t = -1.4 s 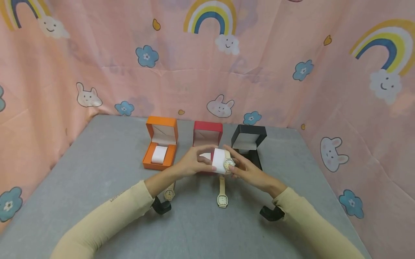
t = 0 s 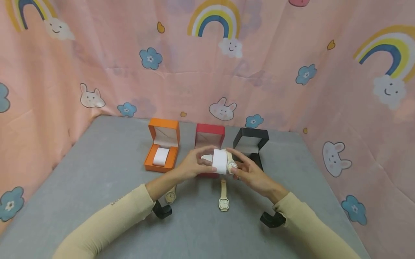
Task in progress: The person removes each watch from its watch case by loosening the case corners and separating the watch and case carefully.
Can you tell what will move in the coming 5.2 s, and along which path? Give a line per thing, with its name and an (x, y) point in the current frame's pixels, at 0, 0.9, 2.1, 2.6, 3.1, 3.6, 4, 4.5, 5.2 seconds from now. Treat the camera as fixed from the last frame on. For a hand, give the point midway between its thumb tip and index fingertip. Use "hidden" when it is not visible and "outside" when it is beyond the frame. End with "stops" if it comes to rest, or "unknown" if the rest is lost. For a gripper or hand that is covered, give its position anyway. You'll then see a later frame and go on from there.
white watch cushion: (220, 161) (220, 163) (216, 163) (218, 164) (220, 165) (225, 164) (227, 165) (228, 165) (232, 167)
cream round-faced watch: (231, 165) (233, 167) (237, 164) (241, 165) (250, 166) (258, 167) (264, 170) (267, 171) (275, 175)
left hand: (222, 158) (222, 159) (219, 159) (220, 160) (223, 161) (227, 160) (229, 161) (230, 161) (235, 163)
right hand: (234, 158) (238, 160) (240, 159) (245, 160) (253, 161) (260, 162) (267, 165) (271, 166) (278, 169)

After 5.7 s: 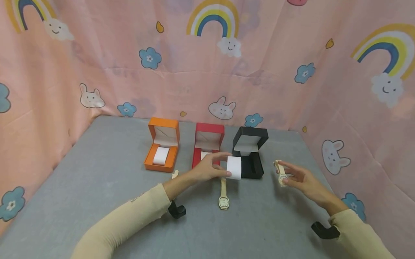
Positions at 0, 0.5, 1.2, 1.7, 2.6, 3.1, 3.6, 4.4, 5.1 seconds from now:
white watch cushion: (234, 168) (237, 169) (243, 174) (246, 175) (246, 174) (247, 171) (245, 166) (246, 163) (250, 161)
cream round-faced watch: (281, 175) (285, 180) (287, 188) (284, 192) (283, 195) stops
left hand: (236, 164) (239, 165) (246, 170) (248, 172) (248, 170) (249, 168) (248, 162) (249, 160) (252, 159)
right hand: (284, 169) (289, 173) (291, 181) (287, 185) (286, 191) (289, 185) (290, 182) (293, 172) (290, 169)

